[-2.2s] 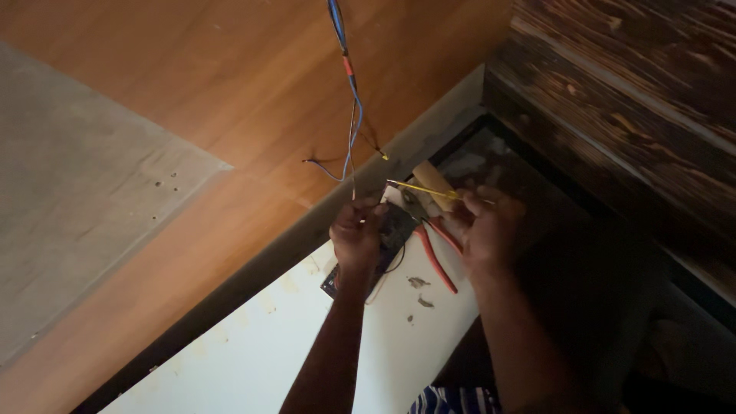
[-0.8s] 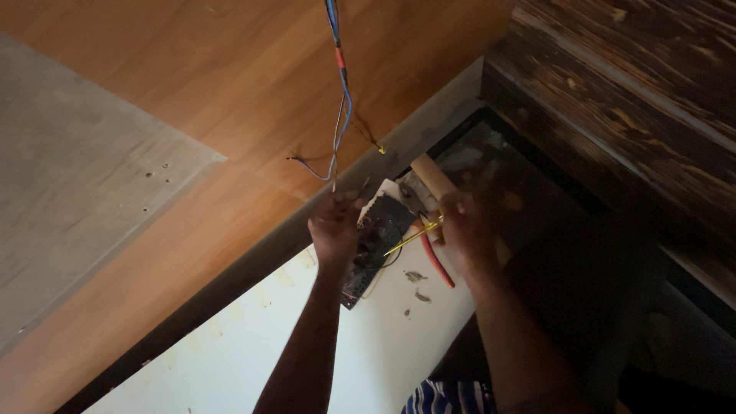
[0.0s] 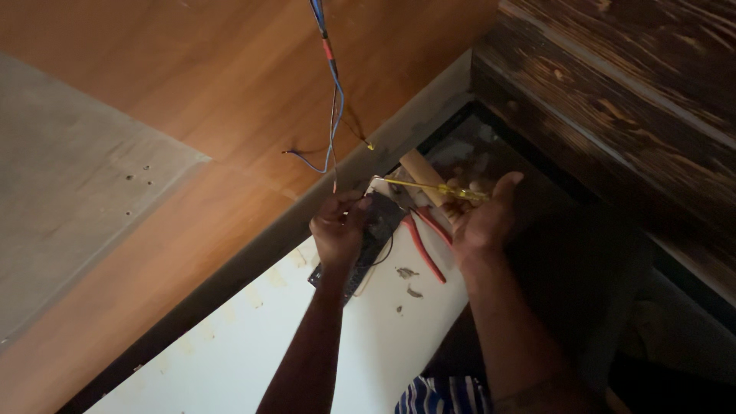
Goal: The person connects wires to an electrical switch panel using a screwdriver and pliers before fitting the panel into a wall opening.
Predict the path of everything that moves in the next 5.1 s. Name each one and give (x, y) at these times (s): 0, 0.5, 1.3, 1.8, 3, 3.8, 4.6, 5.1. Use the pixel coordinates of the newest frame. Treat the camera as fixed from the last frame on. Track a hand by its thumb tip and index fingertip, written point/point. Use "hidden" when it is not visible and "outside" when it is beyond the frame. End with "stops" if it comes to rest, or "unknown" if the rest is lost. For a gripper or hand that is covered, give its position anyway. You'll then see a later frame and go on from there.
yellow screwdriver: (435, 189) (436, 190) (436, 195) (435, 193) (408, 308) (396, 310) stops
left hand: (365, 203)/(360, 199) (363, 206)/(364, 201) (363, 206)/(364, 199) (363, 203)/(364, 197) (370, 201)/(372, 205) (387, 208)/(384, 201) (361, 230)/(363, 228) (332, 226)/(333, 224)
right hand: (520, 176)/(478, 181) (523, 178)/(473, 185) (524, 177)/(473, 189) (526, 177)/(477, 189) (394, 286)/(399, 256) (387, 217)/(387, 189) (375, 237)/(380, 248) (388, 228)/(390, 219)

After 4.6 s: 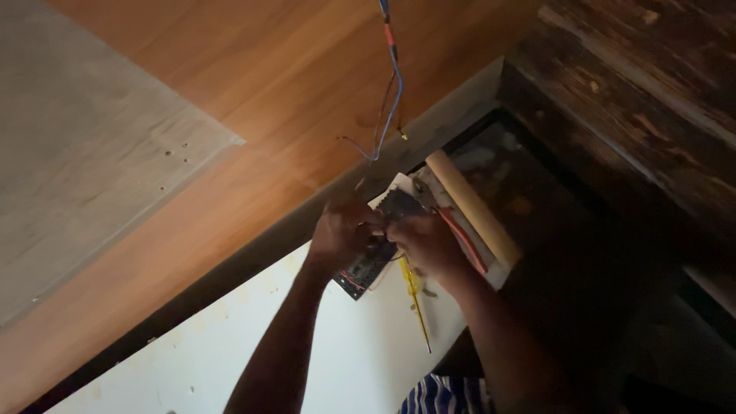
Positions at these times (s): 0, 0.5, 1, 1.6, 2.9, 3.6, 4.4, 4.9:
left hand: (379, 225)/(382, 223) (351, 219)/(352, 217) (342, 211)/(344, 207) (339, 207)/(343, 208) (387, 216)/(394, 226) (381, 222)/(387, 222) (378, 228)/(382, 229) (390, 240)/(393, 234)
right hand: (392, 233)/(396, 244) (406, 225)/(409, 216) (388, 268)/(385, 254) (369, 248)/(375, 251) (386, 248)/(387, 245) (403, 221)/(399, 215) (393, 234)/(391, 226) (403, 245)/(407, 245)

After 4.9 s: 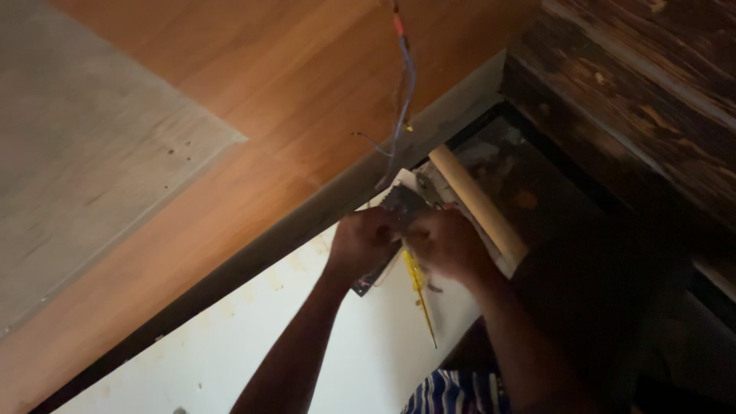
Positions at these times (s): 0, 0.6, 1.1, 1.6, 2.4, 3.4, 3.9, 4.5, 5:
left hand: (396, 235)/(399, 229) (388, 212)/(397, 209) (391, 218)/(402, 214) (387, 216)/(390, 215) (395, 222)/(401, 218) (378, 224)/(375, 232) (386, 216)/(392, 213) (379, 214)/(385, 212) (354, 211)/(351, 208)
right hand: (409, 241)/(413, 241) (403, 223)/(404, 207) (413, 219)/(419, 230) (402, 222)/(399, 207) (418, 224)/(418, 224) (390, 236)/(390, 228) (408, 222)/(412, 230) (400, 220)/(404, 222) (399, 279)/(415, 261)

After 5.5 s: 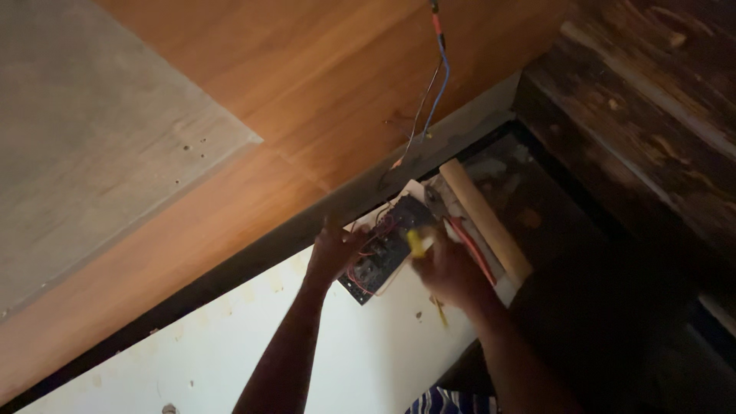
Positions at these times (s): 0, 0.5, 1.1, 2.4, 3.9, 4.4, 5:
yellow screwdriver: (428, 276) (439, 252) (436, 255) (444, 221) (447, 223) (440, 234) (430, 227)
black switch panel with red wires: (385, 250) (392, 261) (405, 268) (377, 222) (382, 215) (372, 217) (371, 218)
left hand: (366, 231)/(348, 224) (391, 253)/(383, 272) (402, 274)/(417, 254) (371, 224)/(396, 212) (374, 220)/(400, 213) (384, 225)/(404, 214) (390, 224)/(406, 217)
right hand: (411, 262)/(423, 244) (435, 231)/(452, 202) (419, 236)/(429, 212) (437, 217)/(460, 201) (434, 212)/(456, 209) (437, 235)/(461, 232) (437, 233)/(443, 216)

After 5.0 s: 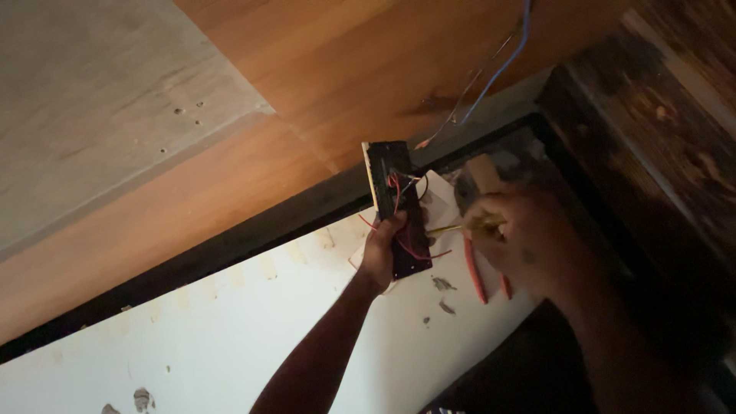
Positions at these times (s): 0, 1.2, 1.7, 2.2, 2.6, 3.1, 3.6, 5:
yellow screwdriver: (462, 227) (480, 175) (440, 178) (469, 243) (480, 253) (494, 241) (484, 246) (500, 215)
black switch panel with red wires: (398, 210) (405, 215) (428, 246) (428, 219) (429, 212) (439, 204) (438, 208) (404, 188)
left hand: (399, 215)/(415, 209) (394, 217)/(427, 213) (407, 242)/(452, 243) (387, 206)/(436, 196) (389, 199)/(442, 195) (395, 193)/(462, 192) (411, 199)/(462, 197) (410, 198)/(431, 179)
right hand: (461, 232)/(467, 214) (477, 211)/(487, 177) (427, 209)/(417, 201) (469, 249)/(455, 232) (457, 263)/(451, 247) (474, 256)/(470, 243) (473, 254)/(468, 239) (506, 226)/(498, 206)

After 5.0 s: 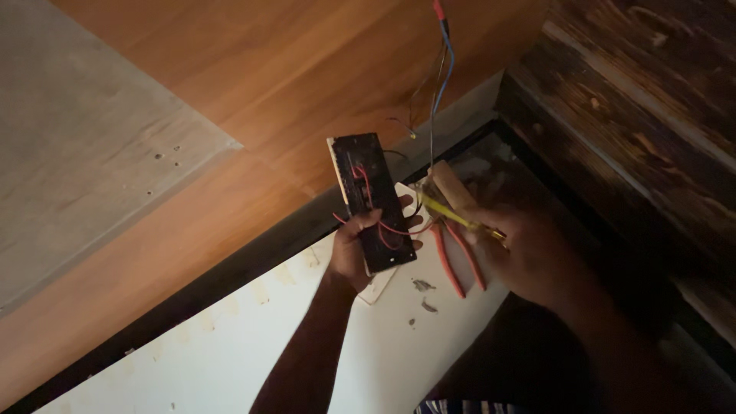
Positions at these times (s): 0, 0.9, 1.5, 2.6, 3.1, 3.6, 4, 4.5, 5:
black switch panel with red wires: (371, 204) (379, 197) (384, 190) (399, 186) (399, 182) (388, 182) (403, 179) (393, 172) (399, 170)
left hand: (376, 212)/(398, 191) (386, 211)/(410, 193) (392, 215)/(413, 191) (409, 209)/(428, 189) (407, 208)/(427, 186) (395, 202)/(419, 181) (412, 204)/(425, 191) (399, 193)/(415, 175) (408, 196)/(418, 180)
right hand: (465, 228)/(458, 209) (466, 232)/(473, 223) (449, 234)/(464, 216) (488, 254)/(483, 228) (494, 253)/(485, 223) (461, 256)/(462, 227) (469, 248)/(491, 249) (470, 231)/(466, 211) (462, 224)/(481, 220)

